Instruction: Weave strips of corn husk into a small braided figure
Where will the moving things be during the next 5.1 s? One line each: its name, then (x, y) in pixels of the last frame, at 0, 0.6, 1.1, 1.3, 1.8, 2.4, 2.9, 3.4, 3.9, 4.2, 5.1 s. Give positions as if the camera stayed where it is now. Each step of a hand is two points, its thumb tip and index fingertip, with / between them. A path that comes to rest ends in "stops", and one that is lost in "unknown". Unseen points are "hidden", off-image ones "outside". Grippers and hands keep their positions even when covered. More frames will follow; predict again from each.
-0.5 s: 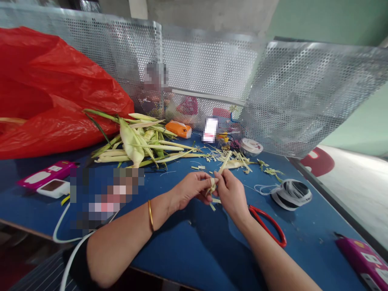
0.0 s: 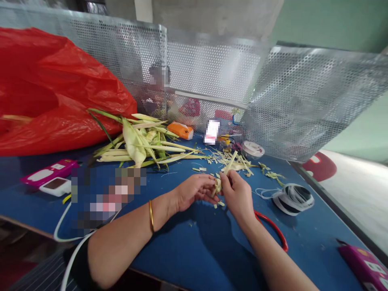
braided corn husk strips: (219, 184) (219, 179) (207, 171) (206, 173) (211, 175) (214, 175) (214, 176) (218, 182) (224, 196) (225, 193) (223, 191)
left hand: (223, 185)/(221, 187) (224, 186)/(217, 183) (211, 172)/(208, 171) (211, 171)/(209, 171) (215, 176)/(213, 172) (218, 176)/(213, 174) (218, 179)/(215, 176) (222, 186)/(221, 184) (227, 203)/(222, 198) (230, 203)/(226, 199) (229, 194)/(230, 199)
right hand: (220, 173)/(226, 186) (221, 172)/(228, 185) (218, 179)/(214, 174) (214, 188)/(209, 185) (238, 170)/(232, 167) (220, 179)/(223, 189) (220, 178)/(222, 181) (220, 176)/(219, 182) (221, 170)/(225, 180) (234, 163)/(234, 173) (251, 158)/(250, 164)

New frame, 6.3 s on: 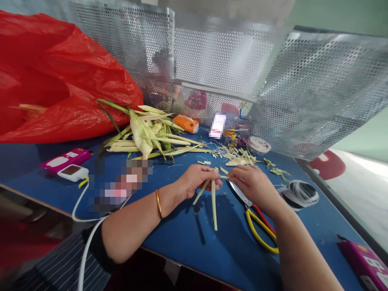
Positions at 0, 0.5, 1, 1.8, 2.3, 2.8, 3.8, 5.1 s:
braided corn husk strips: (215, 176) (219, 173) (215, 167) (212, 168) (211, 164) (214, 167) (220, 175) (223, 184)
left hand: (224, 176)/(220, 178) (226, 177)/(223, 178) (221, 174)/(216, 174) (218, 169)/(215, 169) (217, 167)/(215, 165) (218, 167)/(215, 169) (224, 178)/(220, 180) (228, 187)/(225, 193)
right hand: (229, 176)/(228, 181) (231, 167)/(228, 169) (207, 187)/(202, 188) (203, 198)/(204, 205) (219, 174)/(223, 181) (227, 175)/(228, 182) (222, 167)/(223, 172) (221, 168)/(224, 175)

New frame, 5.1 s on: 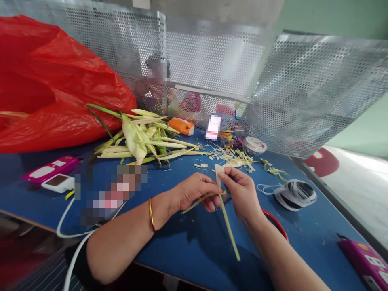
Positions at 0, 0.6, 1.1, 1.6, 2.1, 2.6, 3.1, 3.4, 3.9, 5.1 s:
braided corn husk strips: (219, 189) (216, 185) (218, 189) (212, 170) (209, 167) (210, 168) (217, 176) stops
left hand: (225, 192)/(222, 198) (220, 176)/(221, 190) (222, 190)/(223, 197) (218, 172)/(220, 171) (217, 172)/(216, 172) (215, 168)/(216, 169) (220, 179)/(221, 184) (219, 180)/(219, 180) stops
right hand: (218, 172)/(221, 179) (222, 170)/(219, 175) (223, 171)/(223, 170) (217, 176)/(219, 186) (211, 184)/(213, 194) (218, 175)/(219, 182) (219, 172)/(220, 177) (224, 168)/(223, 175) (220, 174)/(217, 179) (223, 172)/(221, 176)

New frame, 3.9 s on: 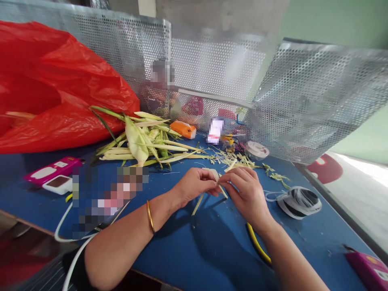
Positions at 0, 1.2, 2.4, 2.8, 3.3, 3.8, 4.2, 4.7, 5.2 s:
braided corn husk strips: (218, 181) (219, 183) (220, 181) (221, 184) (218, 177) (234, 172) (225, 186) (219, 187) (215, 191)
left hand: (220, 186)/(219, 186) (221, 185)/(219, 185) (226, 186)/(220, 191) (229, 188)/(221, 194) (219, 179)/(224, 178) (206, 165)/(210, 167) (225, 187)/(226, 186) (224, 180)/(220, 189) (223, 185)/(222, 193)
right hand: (223, 179)/(219, 184) (226, 177)/(224, 181) (221, 176)/(226, 186) (221, 176)/(227, 187) (219, 178)/(217, 181) (233, 174)/(235, 180) (224, 180)/(224, 186) (225, 184)/(226, 179) (226, 182)/(225, 187)

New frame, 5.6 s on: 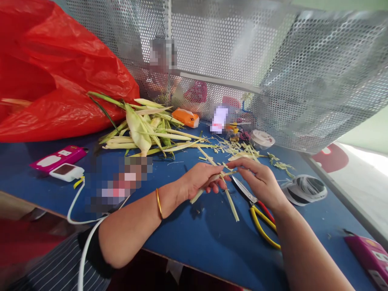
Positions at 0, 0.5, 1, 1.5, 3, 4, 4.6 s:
braided corn husk strips: (221, 175) (222, 177) (223, 179) (205, 157) (221, 168) (226, 166) (222, 164)
left hand: (226, 167)/(230, 181) (230, 178)/(231, 187) (230, 182)/(229, 191) (210, 154)/(214, 156) (222, 167)/(225, 172) (227, 169)/(229, 169) (227, 165)/(224, 166)
right hand: (238, 168)/(227, 168) (235, 171)/(226, 172) (226, 172)/(228, 177) (210, 186)/(202, 181) (229, 166)/(227, 171) (231, 166)/(228, 172) (227, 165)/(226, 173)

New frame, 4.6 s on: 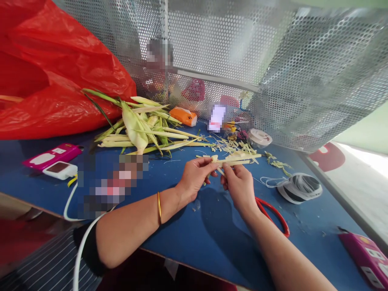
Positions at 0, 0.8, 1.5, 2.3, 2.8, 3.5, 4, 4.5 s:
braided corn husk strips: (218, 162) (223, 169) (221, 168) (213, 161) (217, 164) (219, 166) (222, 169) (227, 182)
left hand: (223, 163)/(219, 164) (226, 174)/(226, 177) (232, 174)/(227, 173) (220, 161)/(218, 164) (224, 165)/(222, 169) (220, 167)/(213, 164) (222, 174)/(219, 172) (227, 186)/(225, 186)
right hand: (223, 163)/(222, 171) (231, 160)/(227, 163) (226, 163)/(225, 173) (227, 174)/(219, 166) (242, 156)/(233, 158) (226, 172)/(229, 179) (224, 169)/(228, 171) (223, 164)/(228, 175)

